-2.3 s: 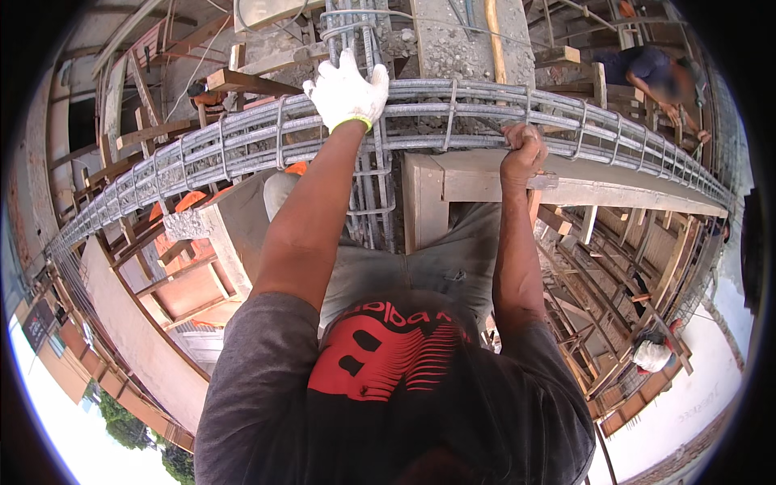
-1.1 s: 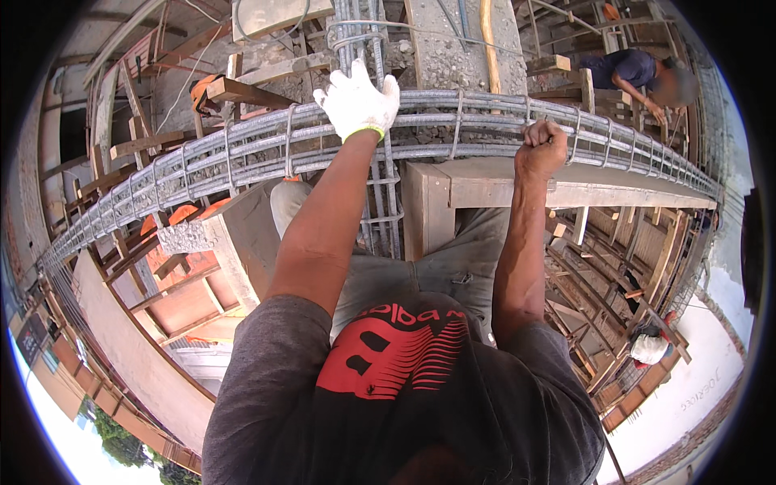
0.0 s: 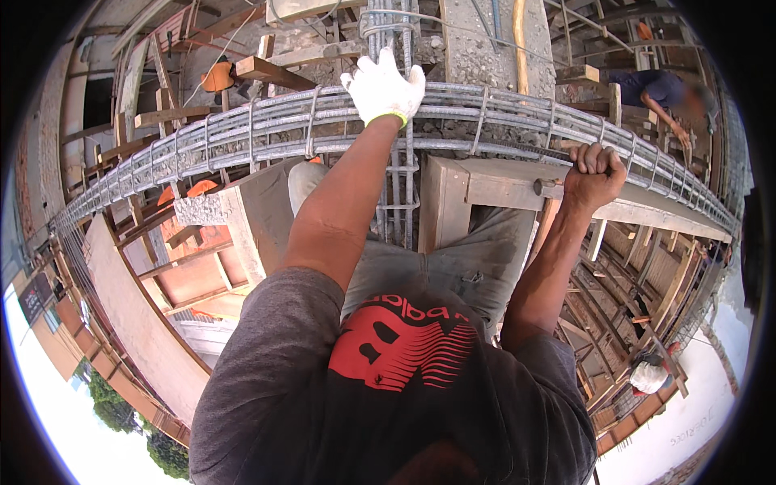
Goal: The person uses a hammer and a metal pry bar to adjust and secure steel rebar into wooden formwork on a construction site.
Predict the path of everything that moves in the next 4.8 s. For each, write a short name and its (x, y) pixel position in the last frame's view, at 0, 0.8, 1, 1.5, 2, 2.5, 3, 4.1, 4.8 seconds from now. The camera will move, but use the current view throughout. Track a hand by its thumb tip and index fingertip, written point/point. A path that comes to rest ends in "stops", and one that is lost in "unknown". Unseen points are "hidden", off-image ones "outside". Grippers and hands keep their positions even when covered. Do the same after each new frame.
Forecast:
ribbed steel pry bar: (558, 153) (524, 140) (517, 143) (562, 137) (603, 234) (525, 178) (535, 168) (519, 181) (499, 170)
right hand: (599, 151)/(591, 169) (564, 139)/(557, 157) (563, 141)/(556, 160) (639, 122)/(627, 143) unknown

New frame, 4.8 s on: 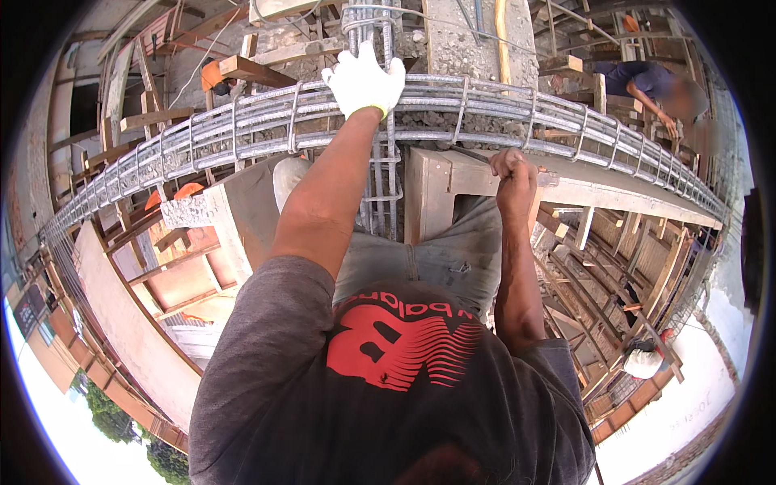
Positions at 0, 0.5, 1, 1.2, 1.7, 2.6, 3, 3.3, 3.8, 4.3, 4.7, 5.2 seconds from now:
ribbed steel pry bar: (485, 159) (526, 198) (479, 175) (464, 157) (457, 147) (567, 215) (495, 186) (457, 154) (452, 163) (521, 197) (524, 165) (498, 167)
right hand: (522, 162)/(519, 177) (630, 257)/(609, 270) (524, 184)/(520, 197) (497, 166)/(494, 178) (481, 144)/(481, 160) (668, 322)/(652, 315) (565, 220)/(552, 234) (475, 150)/(477, 176) (469, 186)/(482, 205) (657, 284)/(638, 294) (579, 155)/(576, 185) (556, 180)/(558, 204)

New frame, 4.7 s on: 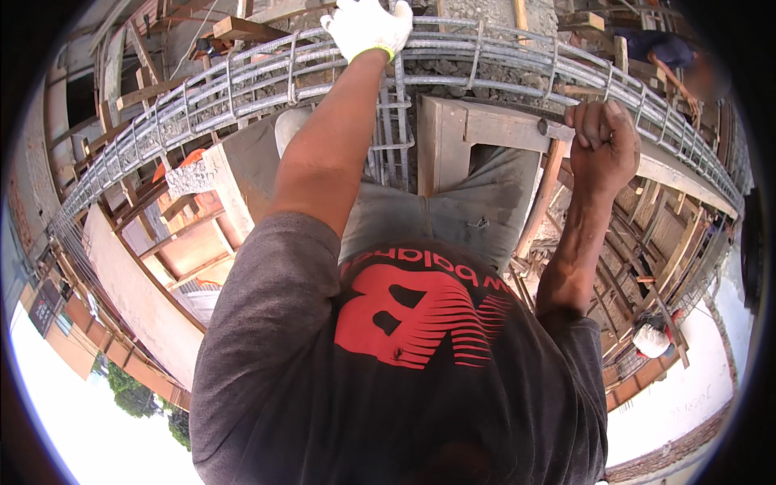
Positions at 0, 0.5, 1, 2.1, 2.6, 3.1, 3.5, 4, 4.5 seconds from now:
ribbed steel pry bar: (552, 116) (522, 117) (545, 90) (538, 118) (563, 106) (536, 109) (492, 112) (441, 63) (528, 109)
wooden-handled hammer: (550, 172) (550, 172) (550, 172) (550, 172) (556, 174) (680, 430) (539, 224) (662, 407) (636, 301)
left hand: outside (409, 5)/outside (411, 1)/outside (550, 146)/(556, 121) (590, 153)/(579, 134) (569, 162)/(540, 138) (518, 150)/(499, 128) (522, 98)/(525, 80) (566, 139)/(562, 134)
right hand: (613, 113)/(608, 146) (588, 137)/(588, 164) (579, 161)/(581, 184) (574, 157)/(592, 114) (541, 179)/(543, 178) unknown

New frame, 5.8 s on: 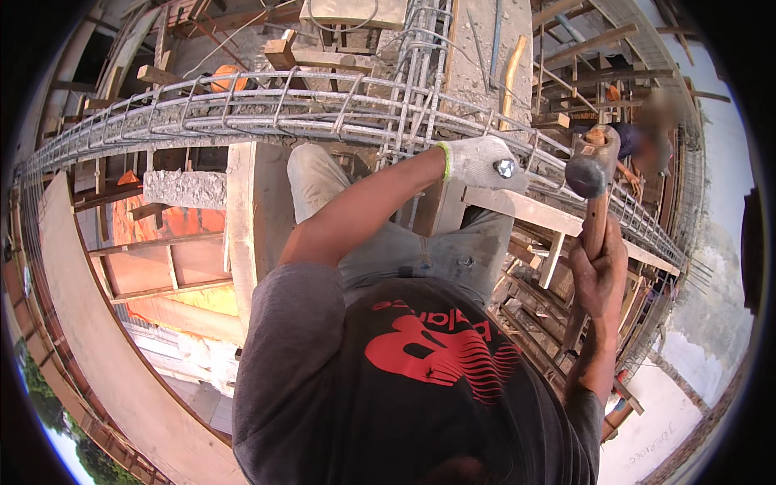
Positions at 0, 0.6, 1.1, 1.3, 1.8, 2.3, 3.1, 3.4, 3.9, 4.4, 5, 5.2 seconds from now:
ribbed steel pry bar: (497, 165) (536, 178) (549, 185) (536, 177) (544, 177) (535, 178) (519, 190) (522, 198) (543, 196) (530, 195) (513, 191) (511, 190)
wooden-handled hammer: (594, 224) (561, 248) (630, 288) (589, 254) (649, 282) (691, 310) (548, 252) (564, 287) (586, 293) (611, 297) (614, 311) (568, 271)
left hand: (516, 193)/(509, 184) (551, 206)/(526, 193) (559, 212)/(535, 198) (551, 202)/(534, 193) (560, 202)/(549, 193) (543, 207)/(540, 196) (526, 212)/(527, 200) (569, 250)/(550, 230) (599, 232)/(579, 226) (576, 229)/(568, 225) (552, 205)/(534, 204) (542, 200)/(529, 199)
right hand: (588, 243)/(604, 218) (560, 263)/(568, 250) (626, 282)/(632, 279) (578, 265)/(585, 252) (626, 270)/(631, 262) (696, 335)/(694, 321) (537, 268)/(543, 264) (550, 290)/(555, 288) (571, 293)/(574, 291) (594, 297)/(600, 291) (592, 298)/(599, 293) (565, 288)/(571, 281)

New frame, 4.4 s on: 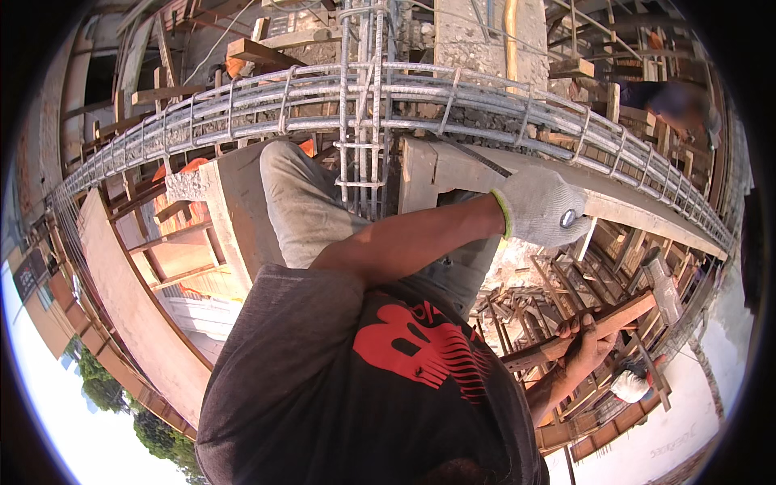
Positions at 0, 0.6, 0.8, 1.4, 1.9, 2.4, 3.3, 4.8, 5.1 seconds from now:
ribbed steel pry bar: (509, 176) (480, 173) (478, 172) (479, 178) (509, 172) (544, 166) (535, 169) (482, 168) (472, 170)
wooden-handled hammer: (616, 318) (596, 354) (543, 286) (609, 313) (569, 268) (575, 254) (666, 372) (510, 256) (533, 257)
left hand: (574, 223)/(564, 217) (533, 192)/(511, 189) (520, 185)/(504, 182) (505, 183)/(490, 182) (559, 190)/(542, 188) (572, 189)/(561, 179) (567, 185)/(558, 178) (545, 207)/(536, 199) (538, 215)/(534, 210)
right hand: (588, 318)/(601, 309) (565, 335)/(576, 329) (529, 314)/(541, 306) (570, 318)/(578, 313) (546, 286)/(559, 276) (576, 282)/(581, 274) (672, 353)/(671, 352) (493, 278)/(499, 270) (511, 280)/(527, 259)

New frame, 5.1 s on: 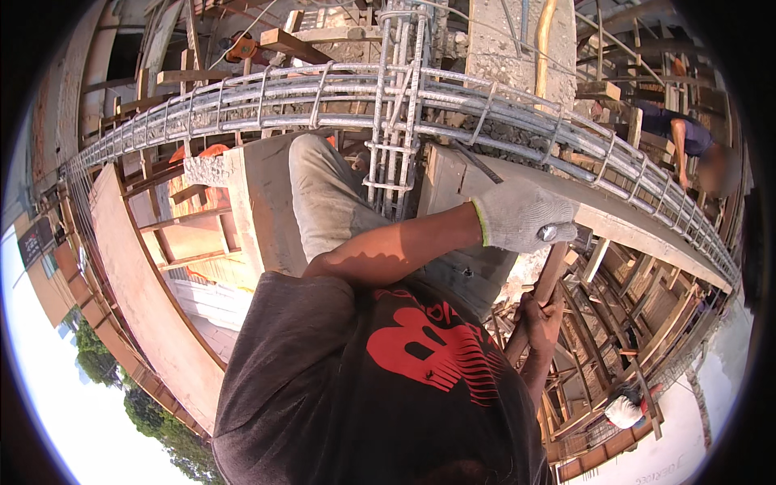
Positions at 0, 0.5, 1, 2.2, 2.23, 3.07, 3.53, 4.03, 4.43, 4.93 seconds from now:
ribbed steel pry bar: (502, 184) (504, 181) (507, 175) (550, 194) (550, 192) (517, 179) (506, 172) (541, 190) (514, 155) (502, 196)
wooden-handled hammer: (549, 274) (592, 273) (606, 289) (643, 400) (637, 392) (630, 315) (524, 267) (551, 289) (597, 312) (544, 291)
left hand: (561, 235)/(557, 229) (562, 228)/(556, 222) (573, 223)/(567, 216) (585, 226)/(576, 207) (586, 227)/(577, 208) (566, 205)/(549, 196) (546, 178)/(528, 180) (585, 215)/(573, 212) (546, 159)/(541, 163) (542, 205)/(533, 206)
right hand: (526, 295)/(543, 276) (556, 297)/(577, 279) (572, 306)/(588, 292) (659, 414)/(662, 407) (654, 391)/(656, 386) (604, 326)/(613, 311) (511, 297)/(519, 288) (524, 315)/(534, 308) (566, 323)/(577, 317) (518, 311)/(527, 302)

